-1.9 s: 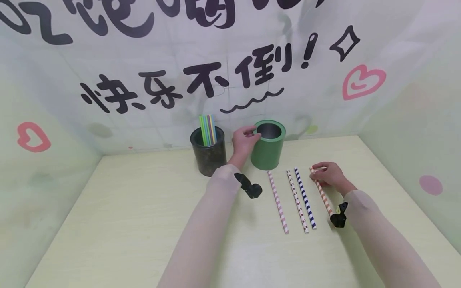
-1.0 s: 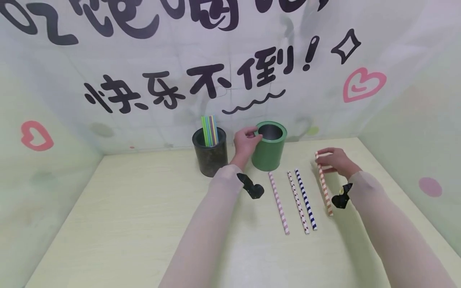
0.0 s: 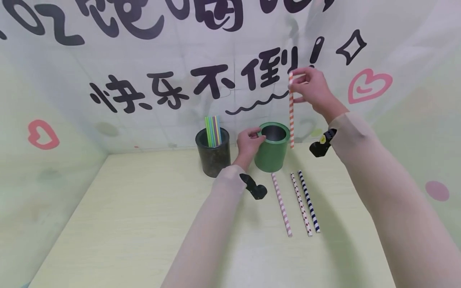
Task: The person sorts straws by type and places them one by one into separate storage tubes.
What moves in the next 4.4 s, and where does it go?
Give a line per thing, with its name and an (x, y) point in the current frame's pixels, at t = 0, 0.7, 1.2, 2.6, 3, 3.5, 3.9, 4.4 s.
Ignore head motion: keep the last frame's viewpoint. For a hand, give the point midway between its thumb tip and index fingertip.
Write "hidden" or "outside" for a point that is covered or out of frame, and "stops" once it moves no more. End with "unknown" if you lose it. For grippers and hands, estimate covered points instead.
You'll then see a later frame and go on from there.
orange and white striped straw: (292, 110) (275, 113) (272, 125) stops
right hand: (283, 82) (268, 89) (263, 113) (265, 118) (277, 120) (289, 145) (293, 166) (293, 172)

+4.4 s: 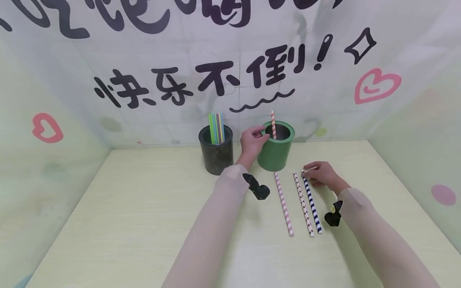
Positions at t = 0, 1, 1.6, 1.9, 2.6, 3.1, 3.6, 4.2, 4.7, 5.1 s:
navy and white striped straw: (312, 202) (316, 202) (314, 178) (310, 154) (296, 115) (285, 98) (282, 116) (280, 125) (277, 125) (276, 126)
right hand: (297, 172) (298, 173) (300, 147) (298, 123) (286, 82) (280, 67) (275, 93) (273, 112) (270, 114) (268, 114)

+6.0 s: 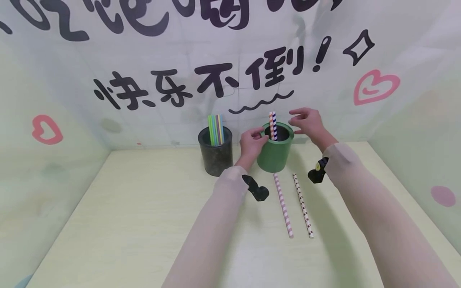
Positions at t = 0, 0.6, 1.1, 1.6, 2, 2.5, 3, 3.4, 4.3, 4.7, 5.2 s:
white straw with dark red spots: (303, 206) (303, 206) (303, 206) (303, 206) (303, 205) (304, 205) (307, 193) (305, 174) (297, 123) (295, 100) (285, 105)
right hand: (283, 117) (294, 147) (289, 169) (287, 173) (287, 175) (288, 174) (292, 160) (292, 140) (287, 88) (287, 62) (278, 70)

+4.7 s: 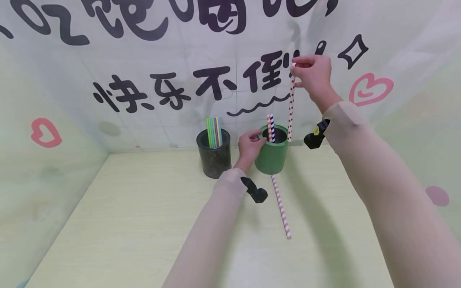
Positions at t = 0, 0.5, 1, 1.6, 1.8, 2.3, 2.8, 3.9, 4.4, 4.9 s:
white straw with dark red spots: (292, 102) (282, 108) (282, 122) (277, 129) stops
right hand: (284, 66) (274, 74) (274, 102) (270, 114) (269, 115) (270, 114) (277, 122) (271, 172) (267, 177) (266, 178)

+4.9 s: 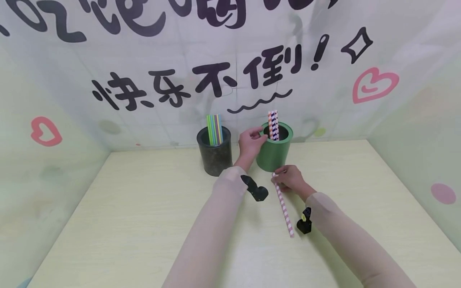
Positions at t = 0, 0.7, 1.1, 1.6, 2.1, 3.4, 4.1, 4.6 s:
pink and white striped straw: (283, 205) (283, 204) (286, 201) (289, 190) (291, 180) (288, 107) (289, 110) (288, 120)
right hand: (267, 176) (268, 175) (271, 171) (274, 157) (277, 146) (284, 74) (286, 86) (284, 100)

